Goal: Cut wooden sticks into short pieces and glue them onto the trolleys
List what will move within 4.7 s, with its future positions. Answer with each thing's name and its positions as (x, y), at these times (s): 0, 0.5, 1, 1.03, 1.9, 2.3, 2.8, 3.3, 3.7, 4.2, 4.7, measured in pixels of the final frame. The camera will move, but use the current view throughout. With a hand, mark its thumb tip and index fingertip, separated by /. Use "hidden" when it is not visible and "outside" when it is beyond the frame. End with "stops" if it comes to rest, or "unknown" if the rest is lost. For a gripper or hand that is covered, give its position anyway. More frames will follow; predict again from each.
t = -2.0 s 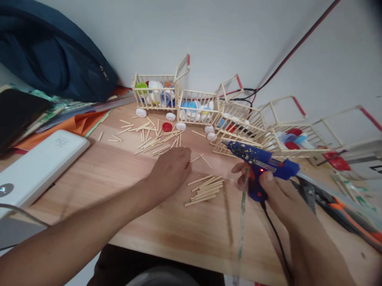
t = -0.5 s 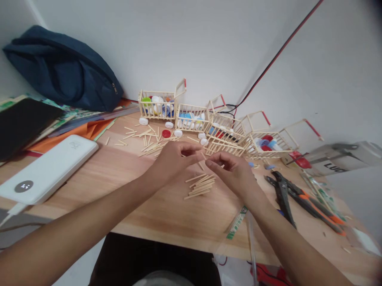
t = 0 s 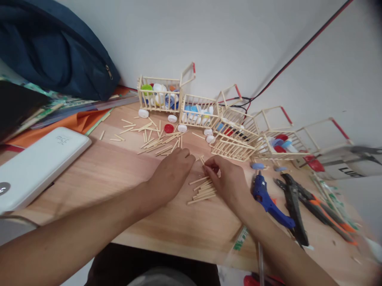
left hand: (192, 166)/(192, 170) (193, 167)/(192, 172) (194, 168)/(196, 168) (194, 168)/(196, 168) (195, 170)/(195, 170) (195, 171)/(198, 168) (193, 170)/(196, 168) (196, 170)/(199, 168) (194, 170)/(197, 169) stops
right hand: (208, 168)/(206, 169) (208, 168)/(206, 170) (208, 168)/(206, 171) (208, 168)/(206, 171) (207, 166)/(206, 171) (213, 169)/(207, 161) (211, 170)/(206, 165) (208, 172)/(203, 164) stops

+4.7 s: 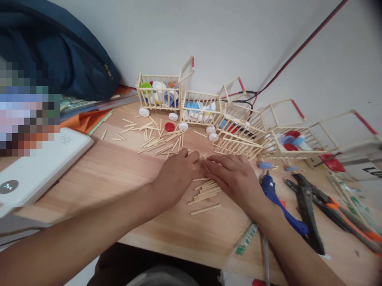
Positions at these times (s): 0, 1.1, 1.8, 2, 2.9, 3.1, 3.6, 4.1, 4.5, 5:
black smartphone: (19, 114) (19, 114) (19, 114) (19, 114) (25, 110) (33, 120) (32, 115) outside (22, 77) (71, 88)
left hand: (195, 170)/(196, 169) (193, 175)/(193, 174) (194, 173)/(194, 175) (194, 173)/(195, 172) outside outside (1, 138)/outside unknown
right hand: (209, 173)/(204, 165) (206, 182)/(200, 169) (203, 184)/(200, 170) (203, 184)/(200, 171) (221, 189)/(214, 176) (222, 189)/(215, 177) (220, 189)/(211, 178) (218, 188)/(210, 176) (221, 189)/(213, 177) (222, 186)/(216, 175)

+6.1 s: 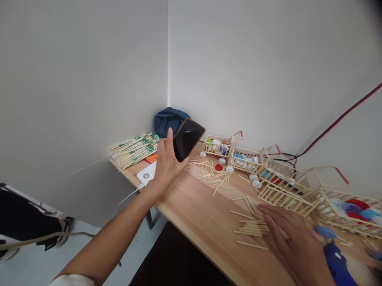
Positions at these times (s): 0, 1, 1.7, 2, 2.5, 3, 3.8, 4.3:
black smartphone: (187, 140) (144, 142) stops
short wooden stick: hidden hidden hidden hidden hidden hidden (229, 173) (242, 193)
left hand: (186, 157)/(171, 128) (142, 150)/(136, 135) (230, 187)/(232, 191) (227, 186)/(227, 189) (224, 183)/(227, 187) (215, 168)/(218, 171) (224, 175)/(226, 178) (239, 194)/(241, 191)
right hand: (266, 220)/(259, 211) (265, 221)/(257, 210) (272, 210)/(264, 203) (274, 209)/(266, 205) (264, 206)/(259, 205) (272, 204)/(264, 200) (331, 225)/(323, 217) outside/(353, 283)

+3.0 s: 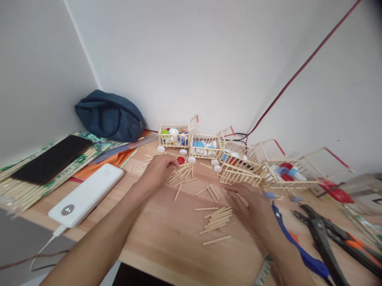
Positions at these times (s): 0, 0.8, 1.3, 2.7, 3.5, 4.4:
blue hot glue gun: (291, 241) (291, 241) (282, 231) (364, 258) outside hidden
green and clear plastic chopstick wrapper: (263, 273) (263, 273) (263, 273) (276, 245) (233, 176) outside
short wooden stick: hidden (189, 170) (204, 189) hidden hidden hidden
left hand: (173, 167)/(178, 170) (184, 174)/(187, 176) (201, 192)/(204, 187) (278, 272)/(282, 277) (244, 199)/(237, 201) outside
right hand: (232, 193)/(225, 189) (279, 204)/(271, 196) (298, 250)/(290, 236) (331, 248)/(336, 251) outside unknown

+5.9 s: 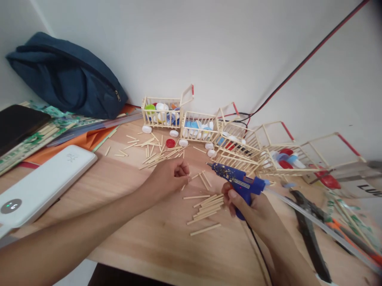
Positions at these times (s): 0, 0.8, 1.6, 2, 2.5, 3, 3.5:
blue hot glue gun: (240, 184) (239, 185) (231, 188) stops
right hand: (228, 189)/(225, 191) (230, 190)/(229, 205) (223, 193)/(226, 208) stops

